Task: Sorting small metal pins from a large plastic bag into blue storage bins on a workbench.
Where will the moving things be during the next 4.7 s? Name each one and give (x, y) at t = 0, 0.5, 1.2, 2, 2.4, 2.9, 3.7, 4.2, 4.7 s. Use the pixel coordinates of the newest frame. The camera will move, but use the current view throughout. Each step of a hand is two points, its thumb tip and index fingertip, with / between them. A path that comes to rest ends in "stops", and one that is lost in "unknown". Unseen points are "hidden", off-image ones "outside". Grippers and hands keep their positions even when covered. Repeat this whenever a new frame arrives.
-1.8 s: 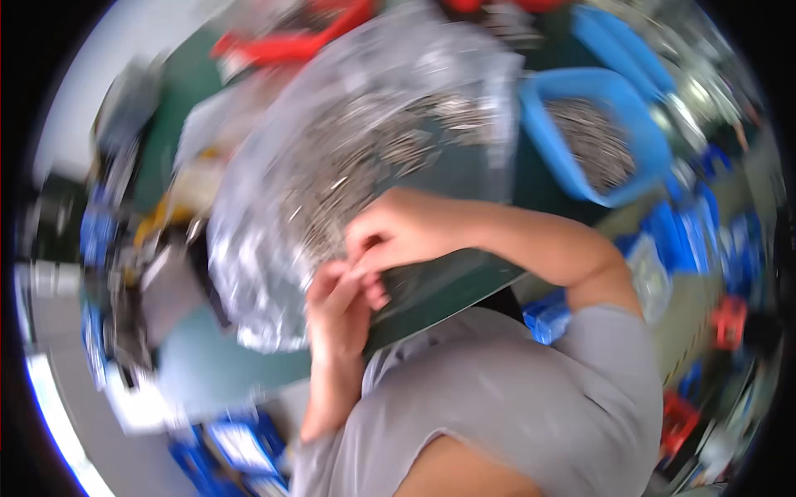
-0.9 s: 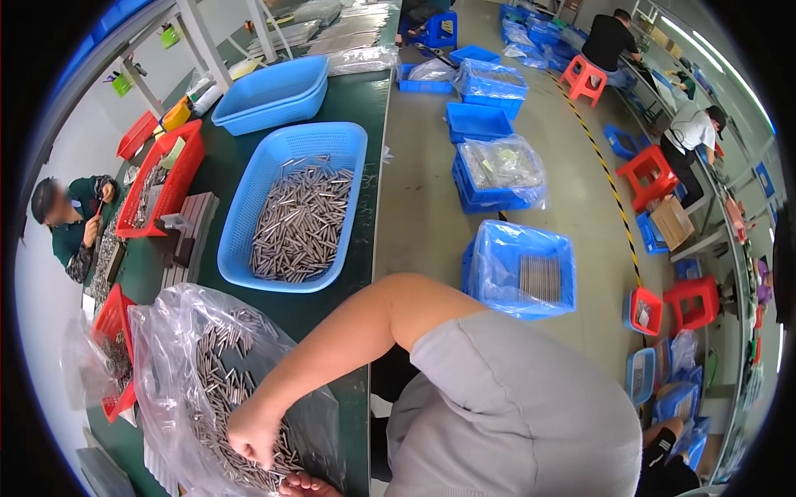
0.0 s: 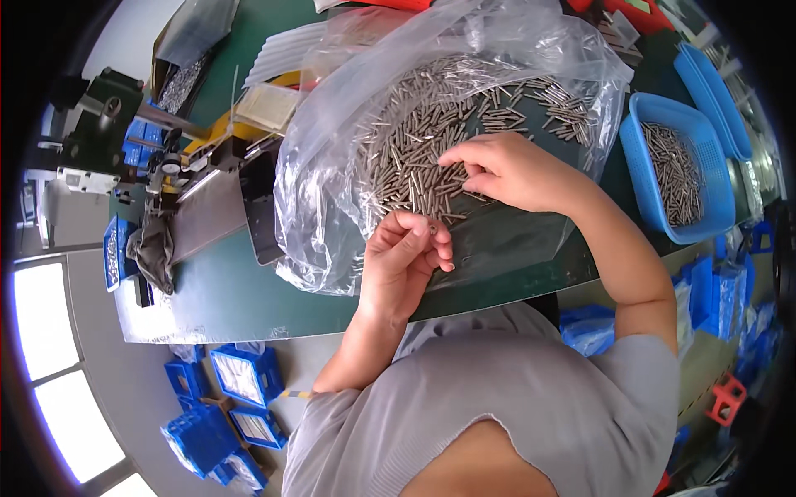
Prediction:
small metal pin: hidden (438, 218) (444, 194) hidden hidden hidden hidden hidden hidden
small metal pin: hidden hidden hidden (454, 201) (447, 223) (434, 220) hidden hidden hidden
small metal pin: hidden hidden hidden hidden hidden hidden (439, 189) (438, 216) (433, 221)
right hand: (471, 183)/(454, 168) (448, 210)/(445, 204) (448, 179)/(456, 184) (467, 197)/(468, 191) (465, 216)/(470, 210) (439, 221)/(448, 219) (448, 191)/(450, 176) (446, 206)/(445, 202) (442, 217)/(445, 216)

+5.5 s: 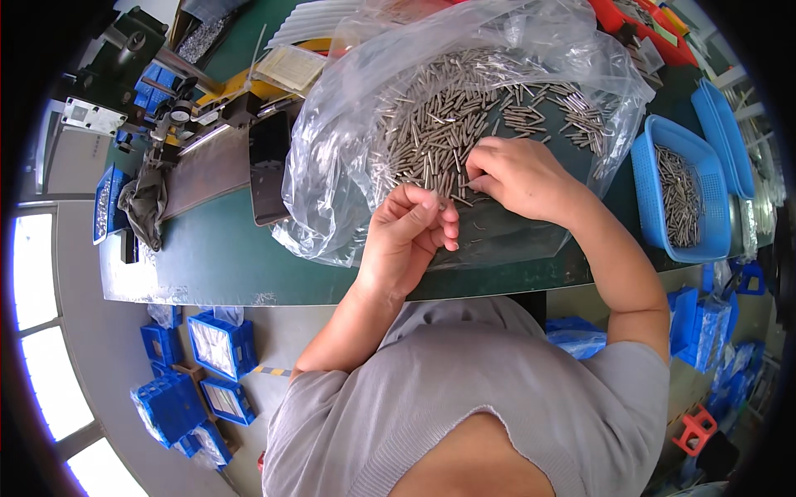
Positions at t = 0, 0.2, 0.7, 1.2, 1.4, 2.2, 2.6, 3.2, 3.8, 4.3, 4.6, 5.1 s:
small metal ring gauge: (442, 205) (442, 204) (449, 208) (444, 208) (438, 206) (445, 209) (445, 208) (424, 207) (437, 207) stops
small metal pin: hidden (469, 171) (455, 205) (451, 193) hidden hidden hidden hidden hidden hidden hidden hidden
small metal pin: hidden hidden hidden hidden hidden hidden hidden hidden (454, 180) (449, 198) (448, 193) (440, 200)
left hand: (428, 199)/(431, 203) (427, 198)/(430, 202) (435, 199)/(440, 204) (432, 199)/(436, 205) (422, 198)/(428, 206) (431, 199)/(437, 205) (430, 199)/(435, 205) (410, 196)/(412, 205) (422, 195)/(425, 205) (430, 196)/(440, 201) (429, 198)/(438, 202) (424, 197)/(432, 204)
right hand: (481, 184)/(483, 174) (479, 173)/(485, 165) (469, 200)/(475, 194) (458, 171)/(464, 180) (487, 134)/(482, 145) (462, 180)/(462, 182) (459, 187)/(461, 187) (474, 170)/(469, 171) (459, 183)/(466, 182) (460, 199)/(460, 196) (458, 181)/(456, 181) (455, 201)/(456, 200)

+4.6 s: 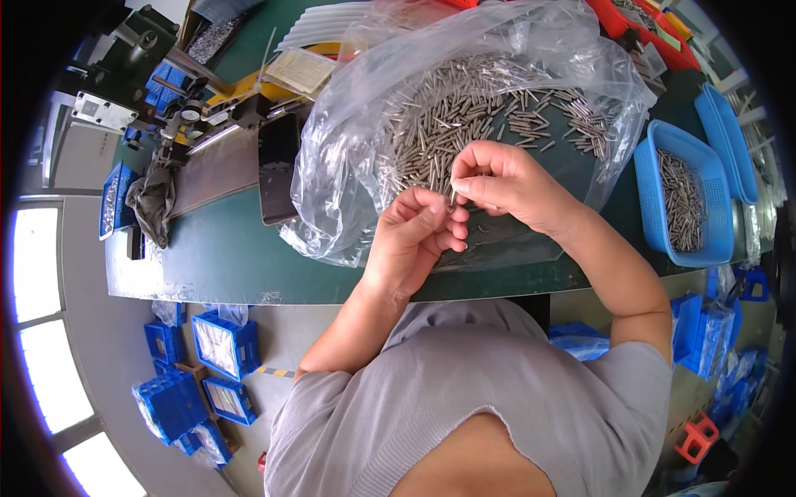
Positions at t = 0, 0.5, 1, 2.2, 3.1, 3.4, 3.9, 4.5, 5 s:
small metal ring gauge: (450, 209) (445, 209) (444, 212) (421, 204) (454, 218) (450, 219) (450, 215) stops
small metal pin: hidden hidden hidden hidden hidden hidden (468, 195) (457, 200) (450, 205)
left hand: (434, 201)/(443, 205) (429, 200)/(437, 206) (429, 203)/(436, 204) (402, 196)/(408, 203) (440, 208)/(444, 214) (439, 211)/(442, 215) unknown
right hand: (463, 184)/(460, 184) (460, 204)/(460, 203) (475, 189)/(475, 185) (480, 202)/(481, 193) (468, 218)/(475, 212) (457, 219)/(465, 217) (480, 201)/(476, 189) (469, 189)/(464, 189) (461, 208)/(461, 208)

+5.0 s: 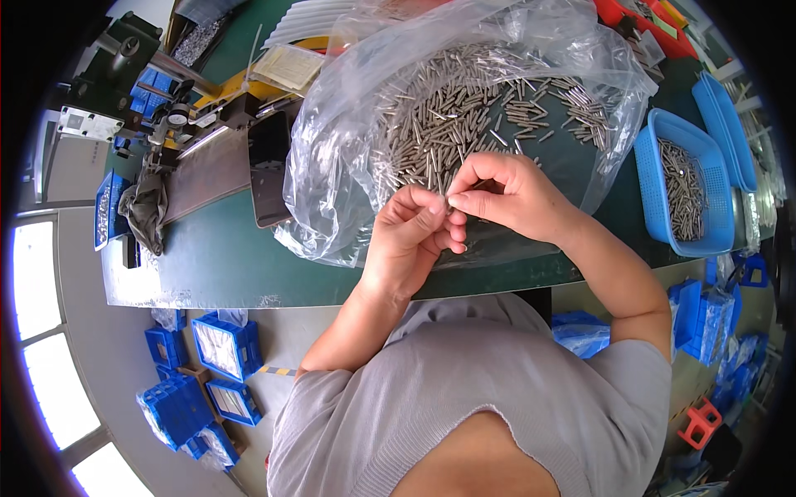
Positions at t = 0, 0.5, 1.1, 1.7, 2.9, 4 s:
small metal pin: hidden hidden (464, 184) (455, 206) hidden hidden
right hand: (460, 203)/(460, 203) (475, 177)/(470, 168) (480, 182)/(487, 175) (461, 210)/(470, 203) (476, 188)/(482, 185) (463, 202)/(465, 188)

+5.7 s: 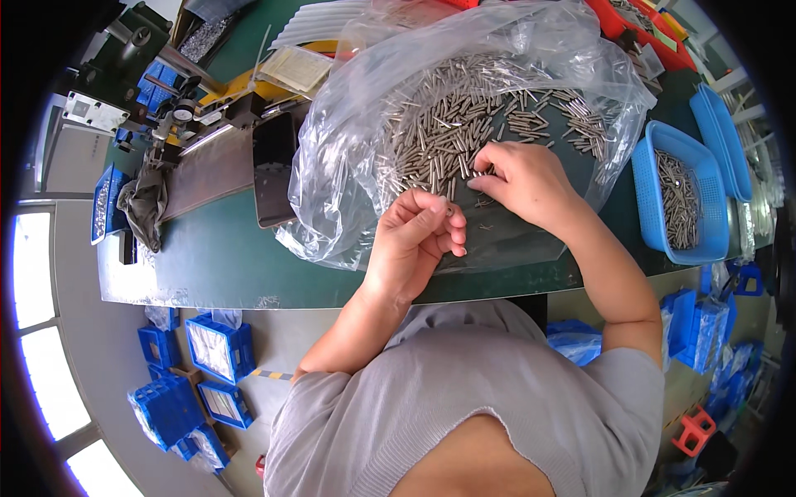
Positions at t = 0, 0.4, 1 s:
right hand: (479, 183)/(488, 169) (480, 187)/(489, 182) (469, 187)/(469, 186)

